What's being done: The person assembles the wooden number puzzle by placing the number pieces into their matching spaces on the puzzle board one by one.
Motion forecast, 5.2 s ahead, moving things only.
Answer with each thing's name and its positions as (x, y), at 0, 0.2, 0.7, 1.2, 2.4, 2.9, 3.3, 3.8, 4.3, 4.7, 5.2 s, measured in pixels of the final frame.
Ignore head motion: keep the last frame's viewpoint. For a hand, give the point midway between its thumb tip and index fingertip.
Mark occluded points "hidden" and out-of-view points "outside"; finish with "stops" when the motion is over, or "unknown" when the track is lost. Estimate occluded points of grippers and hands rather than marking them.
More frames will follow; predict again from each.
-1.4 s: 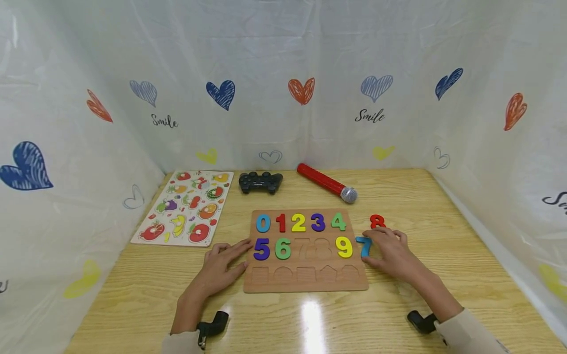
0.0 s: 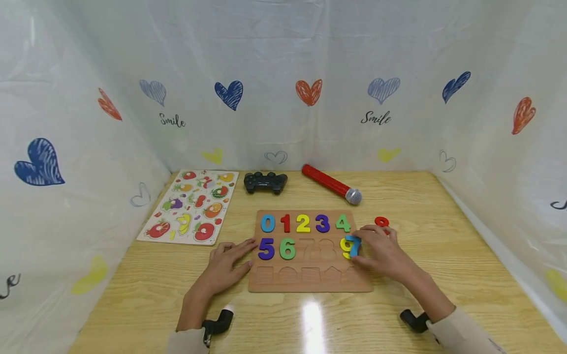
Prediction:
blue number 7 piece: (354, 245) (350, 246) (340, 246) (331, 246) (312, 246) (308, 245) stops
right hand: (350, 250) (346, 250) (335, 252) (326, 252) (307, 251) (303, 251) unknown

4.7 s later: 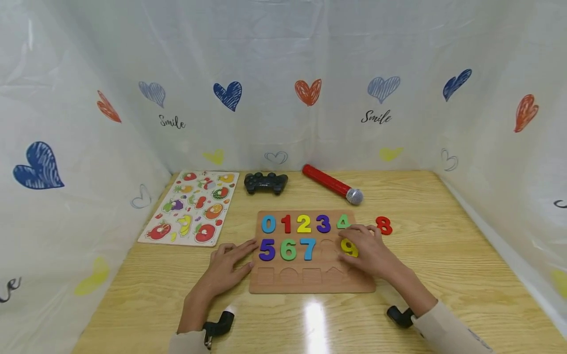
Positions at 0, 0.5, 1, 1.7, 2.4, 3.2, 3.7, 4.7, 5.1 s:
red number 8 piece: (384, 225) (384, 225) (384, 225) (384, 225) (384, 225) (384, 224) (383, 224) (374, 231) (368, 234)
right hand: (336, 248) (349, 247) (360, 244) (371, 238) (380, 230) (382, 225) (382, 226) (372, 235) (366, 240)

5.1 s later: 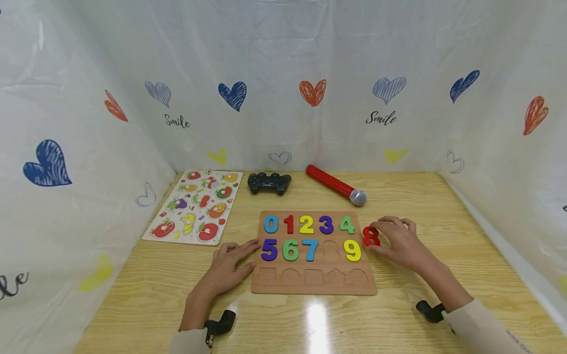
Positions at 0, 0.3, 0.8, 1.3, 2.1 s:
red number 8 piece: (371, 236) (367, 238) (358, 241) (349, 244) (337, 248)
right hand: (369, 242) (365, 243) (354, 247) (346, 250) (334, 254)

